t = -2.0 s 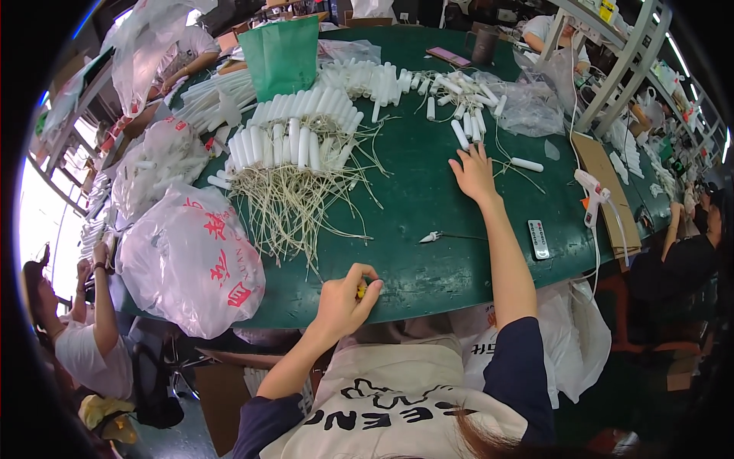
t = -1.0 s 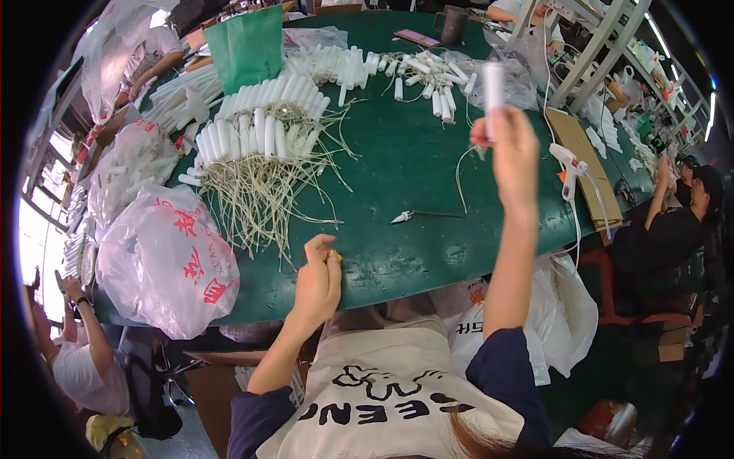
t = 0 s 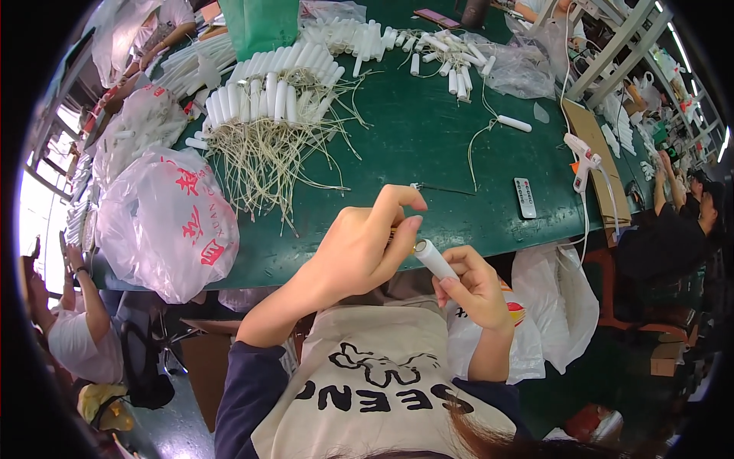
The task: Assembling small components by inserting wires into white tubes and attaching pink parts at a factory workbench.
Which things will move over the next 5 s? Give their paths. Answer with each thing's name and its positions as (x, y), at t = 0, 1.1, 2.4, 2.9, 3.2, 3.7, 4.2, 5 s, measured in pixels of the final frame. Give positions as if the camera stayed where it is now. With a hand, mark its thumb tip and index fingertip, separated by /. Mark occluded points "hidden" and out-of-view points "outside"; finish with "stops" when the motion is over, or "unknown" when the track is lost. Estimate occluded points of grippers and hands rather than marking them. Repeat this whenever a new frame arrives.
white tube with wire: (437, 263) (445, 263) (466, 261) (448, 279) (436, 287) (423, 301) (413, 318) (416, 319)
small remote control: (525, 197) (525, 197) (525, 197) (525, 197) (525, 197) (522, 193) (530, 223) (511, 247)
thin metal strip with white clip: (431, 188) (431, 188) (441, 239) (428, 279) (422, 286) (411, 300) (404, 318) (408, 321)
yellow battery: (413, 246) (428, 245) hidden hidden hidden hidden hidden hidden
left hand: (409, 221)/(411, 202) (423, 219)/(449, 206) (455, 233)/(452, 231) (447, 278)/(459, 281) (435, 288)/(448, 294) (418, 301)/(432, 305) (410, 321)/(416, 326) (410, 323)/(421, 328)
right hand: (443, 279)/(438, 260) (447, 276)/(446, 262) (467, 272)/(462, 259) (456, 288)/(452, 273) (453, 290)/(447, 279) (516, 188)/(535, 190) (524, 212)/(528, 207) (515, 228)/(503, 235)

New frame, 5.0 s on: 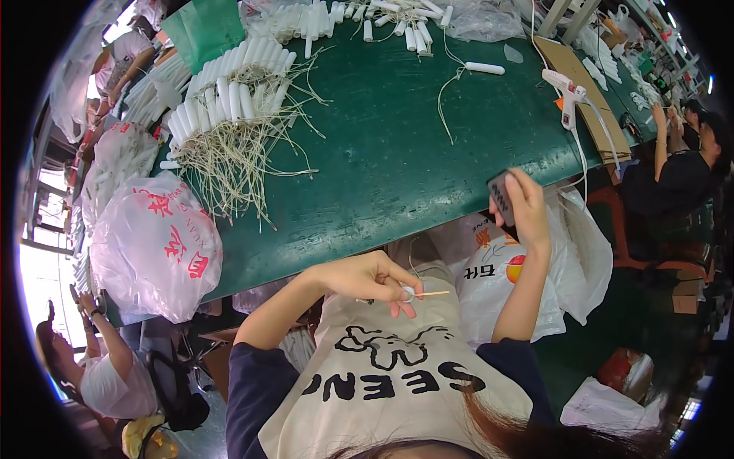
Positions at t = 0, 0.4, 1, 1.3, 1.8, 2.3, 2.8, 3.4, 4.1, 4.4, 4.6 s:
white tube with wire: (408, 294) (412, 294) (438, 276) (489, 239) (509, 205) (465, 223) (467, 215) (338, 185) (193, 95) hidden hidden
small remote control: (502, 199) (495, 138) (497, 147) stops
thin metal strip with white clip: (404, 296) (406, 297) (407, 282) (405, 252) (403, 210) (401, 176) stops
yellow battery: hidden hidden hidden hidden hidden hidden (423, 206) (314, 174) hidden hidden hidden
left hand: (405, 299)/(419, 301) (411, 300)/(423, 301) (434, 278)/(453, 280) (446, 222)/(454, 222) (429, 156)/(425, 144) (455, 187)/(453, 220) (437, 180)/(438, 206) (338, 173)/(345, 169) (204, 93)/(189, 104) (198, 82)/(180, 91) (242, 80)/(223, 83)
right hand: (504, 178)/(493, 188) (495, 125)/(501, 128) (450, 302)/(435, 273) (473, 251)/(468, 239) (500, 216)/(504, 201) (480, 229)/(469, 207) (481, 224)/(478, 204) (431, 240)/(437, 213) (452, 227)/(453, 221) (441, 228)/(445, 222) (462, 186)/(466, 177)

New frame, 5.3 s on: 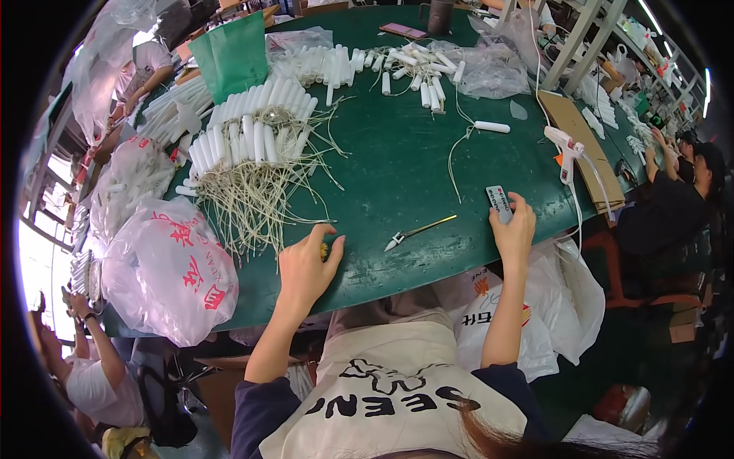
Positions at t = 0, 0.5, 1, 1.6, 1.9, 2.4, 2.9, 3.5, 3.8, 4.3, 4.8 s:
white tube with wire: (492, 126) (492, 126) (492, 126) (492, 142) (514, 125) (528, 143) (573, 279) (421, 284) (415, 284) (417, 293) (415, 283)
small remote control: (499, 204) (420, 196) (390, 198) stops
yellow battery: (323, 249) (334, 254) (333, 257) (334, 255) (333, 255) (334, 254) (331, 249) (391, 264) (392, 268) (386, 255) (380, 241)
left hand: (341, 239)/(332, 235) (348, 246)/(339, 242) (346, 248)/(338, 244) (348, 247)/(339, 243) (347, 247)/(339, 242) (347, 246)/(339, 242) (347, 242)/(340, 237) (385, 246)/(394, 221) (385, 248)/(392, 218) (395, 257)/(411, 234) (394, 246)/(396, 215)
right hand: (496, 210)/(511, 195) (421, 211)/(427, 181) (462, 141)/(469, 127) (487, 144)/(495, 137) (512, 113)/(503, 110) (530, 132)/(523, 121) (583, 296)/(555, 272) (422, 306)/(425, 291) (418, 306)/(421, 290) (411, 307)/(417, 289) (414, 301)/(417, 283)

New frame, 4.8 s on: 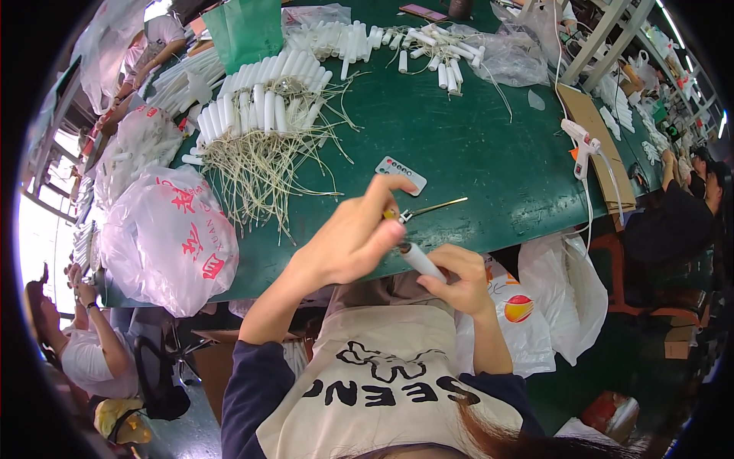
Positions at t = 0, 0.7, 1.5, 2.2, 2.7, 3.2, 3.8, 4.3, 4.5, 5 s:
white tube with wire: (422, 263) (426, 268) (462, 249) (433, 275) (401, 310) (401, 321) (409, 340) (412, 342) (412, 340) (412, 326)
small remote control: (401, 174) (401, 174) (401, 174) (401, 174) (401, 174) (413, 179) (458, 257) (456, 268) (456, 256) (468, 189)
thin metal strip with white clip: (423, 210) (423, 210) (415, 250) (408, 279) (388, 315) (380, 332) (400, 349) (404, 349) (403, 349) (397, 335)
yellow battery: (390, 215) (407, 255) hidden hidden hidden hidden hidden hidden hidden hidden
left hand: (403, 221)/(408, 190) (417, 234)/(440, 219) (430, 209)/(426, 203) (428, 267)/(438, 270) (403, 310)/(414, 312) (400, 323)/(414, 323) (409, 347)/(418, 344) (413, 349)/(422, 346) (413, 348)/(421, 343) (411, 330)/(423, 330)
right hand: (419, 282)/(424, 264) (419, 281)/(429, 262) (451, 263)/(456, 253) (426, 285)/(436, 267) (415, 172)/(426, 164) (406, 188)/(418, 167) (454, 244)/(447, 250) (450, 257)/(446, 264) (452, 240)/(452, 253) (466, 181)/(474, 179)

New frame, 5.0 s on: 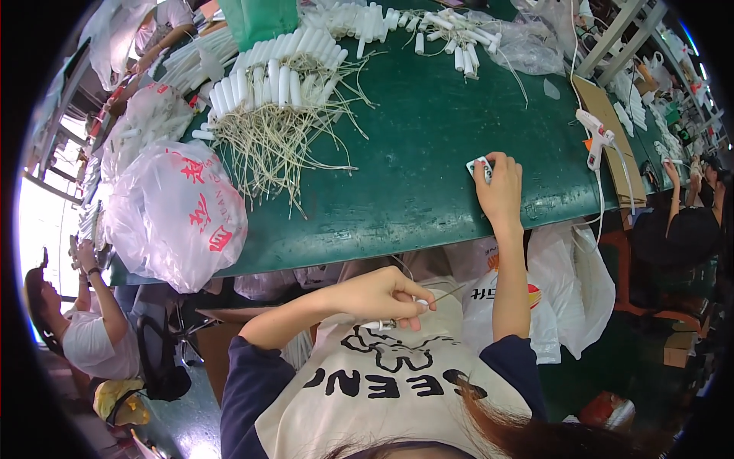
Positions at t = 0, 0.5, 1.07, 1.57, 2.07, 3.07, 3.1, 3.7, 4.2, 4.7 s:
white tube with wire: (422, 305) (452, 257) (504, 231) (470, 248) (475, 255) (463, 243) (467, 238) (316, 106) hidden hidden
thin metal strip with white clip: (406, 314) (428, 266) (441, 177) (411, 183) stops
yellow battery: hidden hidden hidden hidden hidden (412, 222) (410, 214) (287, 96) (364, 76) (419, 69)
left hand: (420, 310)/(433, 311) (448, 255)/(460, 259) (435, 186)/(431, 175) (471, 205)/(469, 243) (458, 218)/(434, 250) (426, 199)/(418, 233) (422, 193)/(418, 224) (323, 97)/(307, 109) (260, 64)/(235, 69) (432, 74)/(416, 68)
right hand: (480, 163)/(488, 161) (444, 282)/(434, 260) (495, 244)/(493, 231) (477, 256)/(478, 233) (481, 269)/(483, 245) (463, 260)/(462, 237) (468, 254)/(469, 232) (468, 237)/(469, 221) (466, 248)/(468, 240) (482, 216)/(482, 207)

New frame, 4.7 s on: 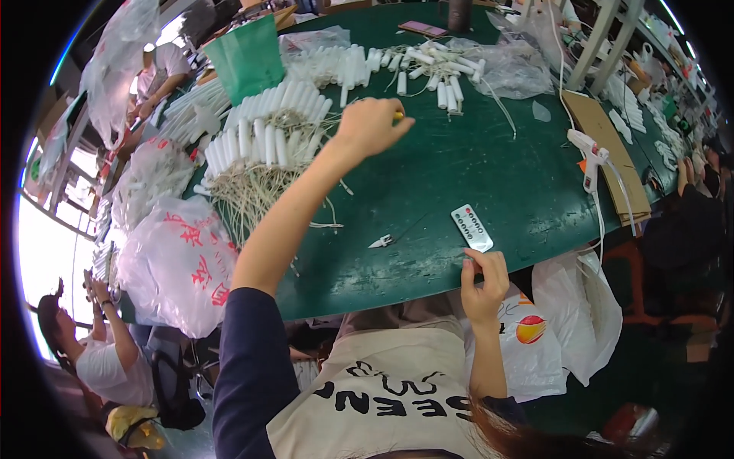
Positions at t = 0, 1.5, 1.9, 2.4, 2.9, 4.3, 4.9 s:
white tube with wire: hidden hidden (392, 97) (406, 166) (358, 168) (371, 149) (417, 167)
white tube with wire: hidden (448, 98) (377, 119) (415, 144) (402, 163) (477, 167) (486, 183)
yellow battery: (398, 116) (392, 56) (367, 79) (378, 178) (337, 176) (352, 157) (344, 199)
left hand: (411, 120)/(395, 115) (408, 57)/(388, 68) (383, 79)/(364, 90) (394, 182)/(378, 180) (353, 180)/(337, 180) (359, 157)/(347, 158) (378, 194)/(370, 170)
right hand: (469, 262)/(468, 254) (467, 272)/(468, 266) (466, 271)/(466, 265) (473, 263)/(472, 258) (436, 193)/(441, 167) (514, 148)/(515, 145) (509, 194)/(535, 172)

